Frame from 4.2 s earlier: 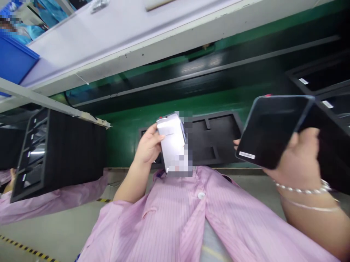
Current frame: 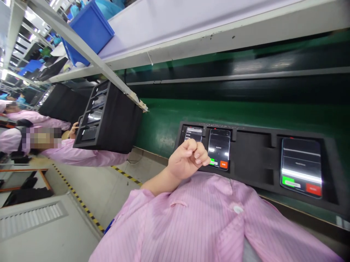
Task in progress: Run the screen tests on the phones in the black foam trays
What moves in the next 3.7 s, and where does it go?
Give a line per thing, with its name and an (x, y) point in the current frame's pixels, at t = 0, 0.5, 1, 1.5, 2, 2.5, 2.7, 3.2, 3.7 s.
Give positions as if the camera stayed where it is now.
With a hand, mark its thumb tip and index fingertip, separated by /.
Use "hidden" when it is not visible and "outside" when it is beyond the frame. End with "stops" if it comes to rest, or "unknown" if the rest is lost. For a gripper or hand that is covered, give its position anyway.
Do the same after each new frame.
black foam tray: (252, 156) (252, 156) (252, 156) (252, 156) (252, 156) (252, 156) (252, 156) (252, 156) (242, 157)
left hand: (195, 150)/(186, 151) (203, 160)/(185, 157) (195, 154)/(182, 155) (212, 172)/(213, 165) (209, 170)/(211, 163) (208, 168)/(209, 158) (208, 167)/(209, 158) (189, 155)/(180, 141) (180, 144)/(185, 145)

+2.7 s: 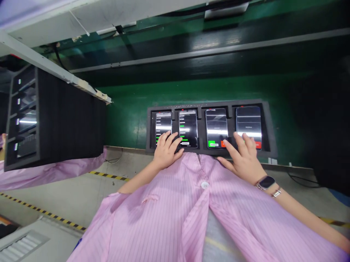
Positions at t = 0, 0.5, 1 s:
left hand: (181, 148)/(181, 139) (162, 141)/(150, 129) (153, 131)/(159, 131)
right hand: (218, 156)/(222, 140) (233, 144)/(242, 127) (273, 135)/(259, 135)

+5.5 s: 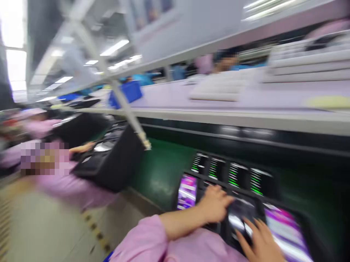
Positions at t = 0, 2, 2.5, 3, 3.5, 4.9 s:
left hand: (225, 210)/(234, 200) (198, 214)/(199, 207) (206, 210)/(207, 200) (203, 215)/(202, 200) (208, 221)/(205, 210) (207, 212)/(206, 195)
right hand: (235, 228)/(236, 219) (245, 257)/(250, 237) (250, 239)/(253, 227) (252, 244)/(259, 229) (252, 246)/(257, 239) (247, 237)/(250, 221)

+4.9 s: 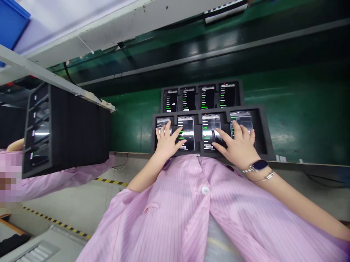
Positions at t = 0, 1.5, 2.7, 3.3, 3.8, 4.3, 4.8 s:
left hand: (184, 140)/(181, 129) (186, 142)/(181, 129) (186, 154)/(188, 146) (187, 153)/(187, 146) (186, 153)/(188, 147) (186, 153)/(187, 144) (181, 147)/(176, 134)
right hand: (214, 142)/(216, 130) (209, 143)/(215, 128) (210, 153)/(209, 147) (210, 153)/(209, 147) (210, 153)/(208, 147) (209, 153)/(209, 144) (221, 149)/(228, 132)

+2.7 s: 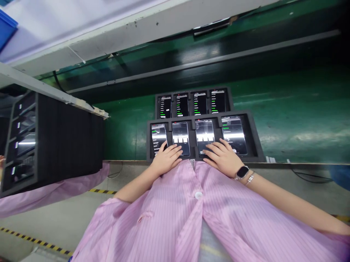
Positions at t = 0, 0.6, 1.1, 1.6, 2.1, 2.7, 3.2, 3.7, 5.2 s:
left hand: (181, 159)/(182, 152) (181, 159)/(182, 151) (181, 159)/(182, 152) (180, 158)/(182, 149) (175, 153)/(170, 140) (161, 149)/(150, 138) (163, 152)/(153, 140) (168, 161)/(164, 151) (167, 160)/(164, 151)
right hand: (203, 158)/(203, 152) (204, 157)/(203, 151) (204, 157)/(202, 152) (203, 157)/(202, 149) (214, 154)/(219, 136) unknown

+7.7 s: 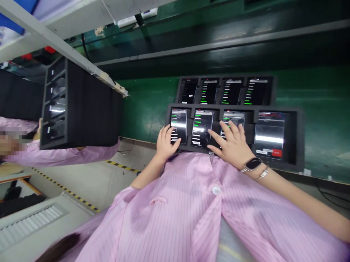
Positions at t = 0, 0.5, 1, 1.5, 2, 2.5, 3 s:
left hand: (180, 139)/(174, 127) (181, 138)/(174, 128) (210, 144)/(207, 127) (209, 142)/(206, 129) (186, 133)/(182, 122) stops
right hand: (209, 144)/(209, 131) (233, 144)/(240, 130) (257, 142)/(284, 127) (254, 139)/(261, 132) (224, 140)/(233, 125) (224, 140)/(227, 132) (224, 140)/(227, 131)

